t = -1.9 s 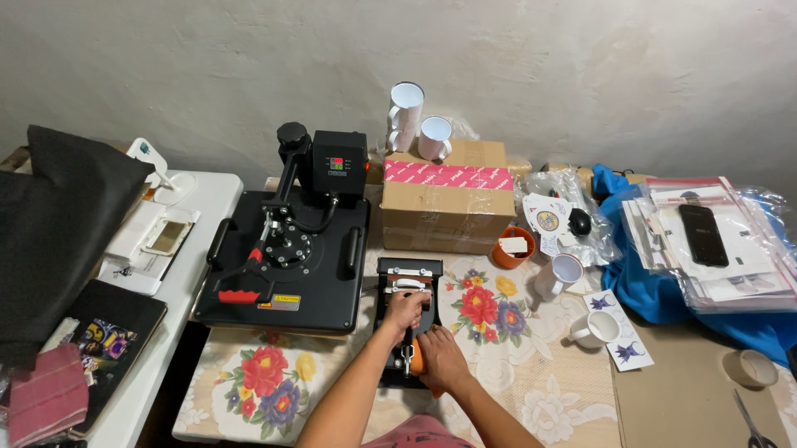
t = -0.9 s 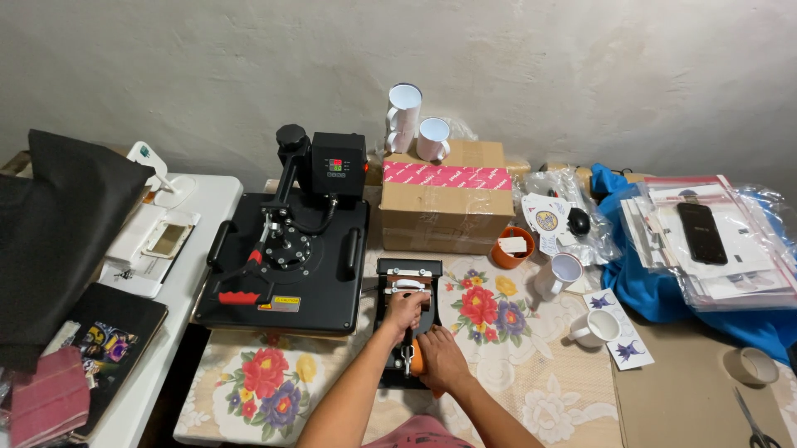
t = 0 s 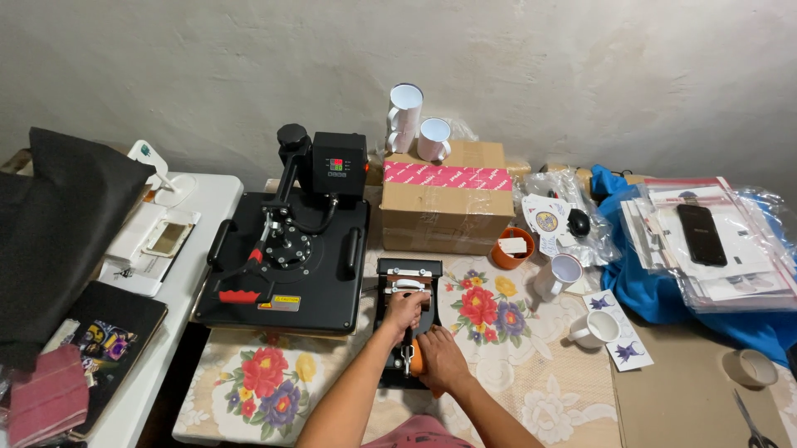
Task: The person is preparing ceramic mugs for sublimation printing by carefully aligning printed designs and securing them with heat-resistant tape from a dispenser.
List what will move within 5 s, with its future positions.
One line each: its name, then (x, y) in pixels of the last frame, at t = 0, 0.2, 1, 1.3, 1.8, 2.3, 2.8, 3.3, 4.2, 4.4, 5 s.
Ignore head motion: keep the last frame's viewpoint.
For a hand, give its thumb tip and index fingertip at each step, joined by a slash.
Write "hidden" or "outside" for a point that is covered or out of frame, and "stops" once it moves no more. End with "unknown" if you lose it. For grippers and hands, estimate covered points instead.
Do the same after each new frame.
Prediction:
orange cloth: (420, 357) (420, 357) (419, 358) (418, 358) (419, 358) (419, 358) (419, 358) (420, 355) (435, 332) (434, 333) (427, 342)

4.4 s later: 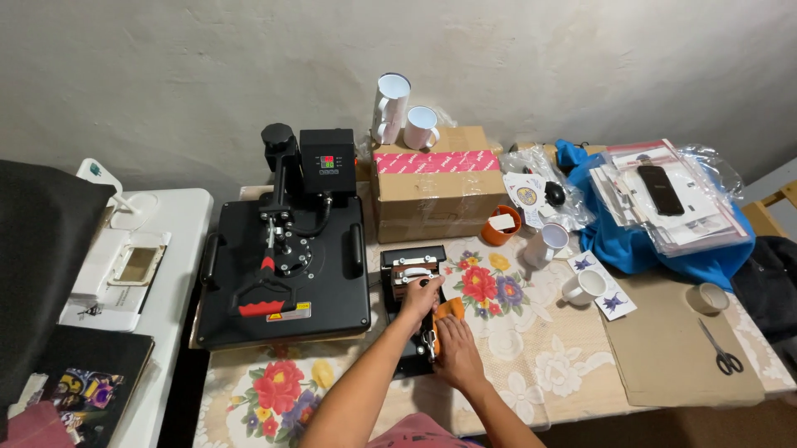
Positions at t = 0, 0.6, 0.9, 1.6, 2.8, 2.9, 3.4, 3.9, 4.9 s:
orange cloth: (448, 314) (442, 324) (438, 332) (436, 337) stops
right hand: (436, 362)/(435, 319) (440, 358)/(436, 326) (436, 356)/(437, 328) (450, 349)/(441, 332) stops

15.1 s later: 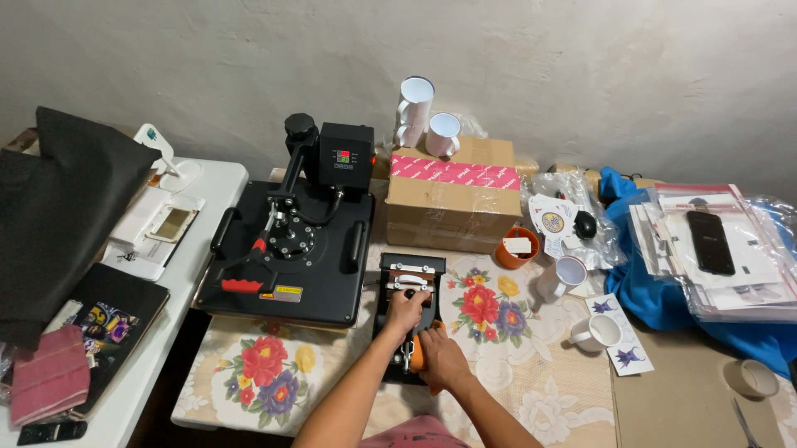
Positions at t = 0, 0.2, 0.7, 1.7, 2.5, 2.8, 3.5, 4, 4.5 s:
orange cloth: (418, 352) (418, 351) (419, 353) (418, 353) (417, 352) (419, 350) (443, 303) (420, 276) (517, 332)
white ceramic mug: (411, 279) (411, 279) (411, 279) (411, 279) (411, 279) (411, 279) (411, 279) (403, 288) (491, 336)
mug press lever with black grip: (408, 315) (408, 315) (409, 315) (409, 315) (408, 314) (409, 314) (405, 397) (402, 412) (402, 410)
brown heat-resistant wrap sheet: hidden hidden hidden hidden hidden hidden (408, 272) (396, 280) (467, 332)
left hand: (428, 291)/(419, 302) (428, 291)/(419, 302) (428, 291)/(420, 303) (428, 291)/(419, 303) (428, 291)/(419, 302) (429, 291)/(424, 301) (425, 439)/(406, 441) (420, 447)/outside (453, 434)/(444, 430)
right hand: (423, 373)/(422, 345) (424, 371)/(422, 346) (421, 371)/(421, 345) (420, 374)/(421, 344) (420, 370)/(422, 348) (424, 371)/(421, 342) (445, 314)/(449, 308) (412, 300)/(415, 283) (510, 357)/(510, 342)

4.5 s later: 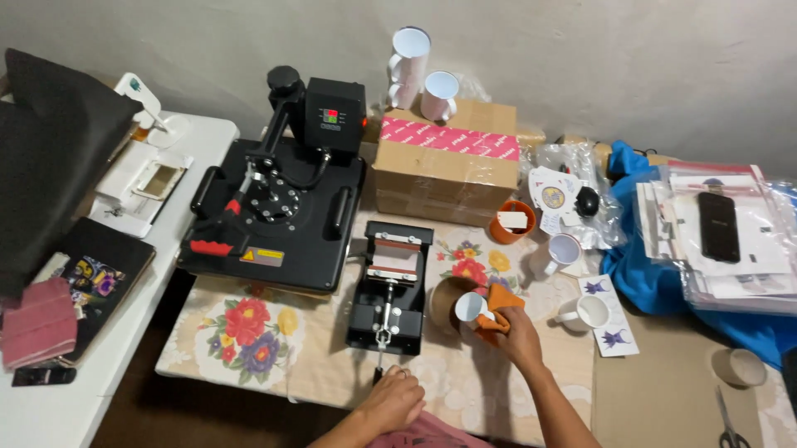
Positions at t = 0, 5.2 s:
orange cloth: (501, 307) (497, 360)
white ceramic mug: (473, 310) (460, 85)
left hand: (425, 403)/(417, 399) (468, 104)/(464, 105)
right hand: (491, 332)/(493, 317) (493, 386)/(498, 384)

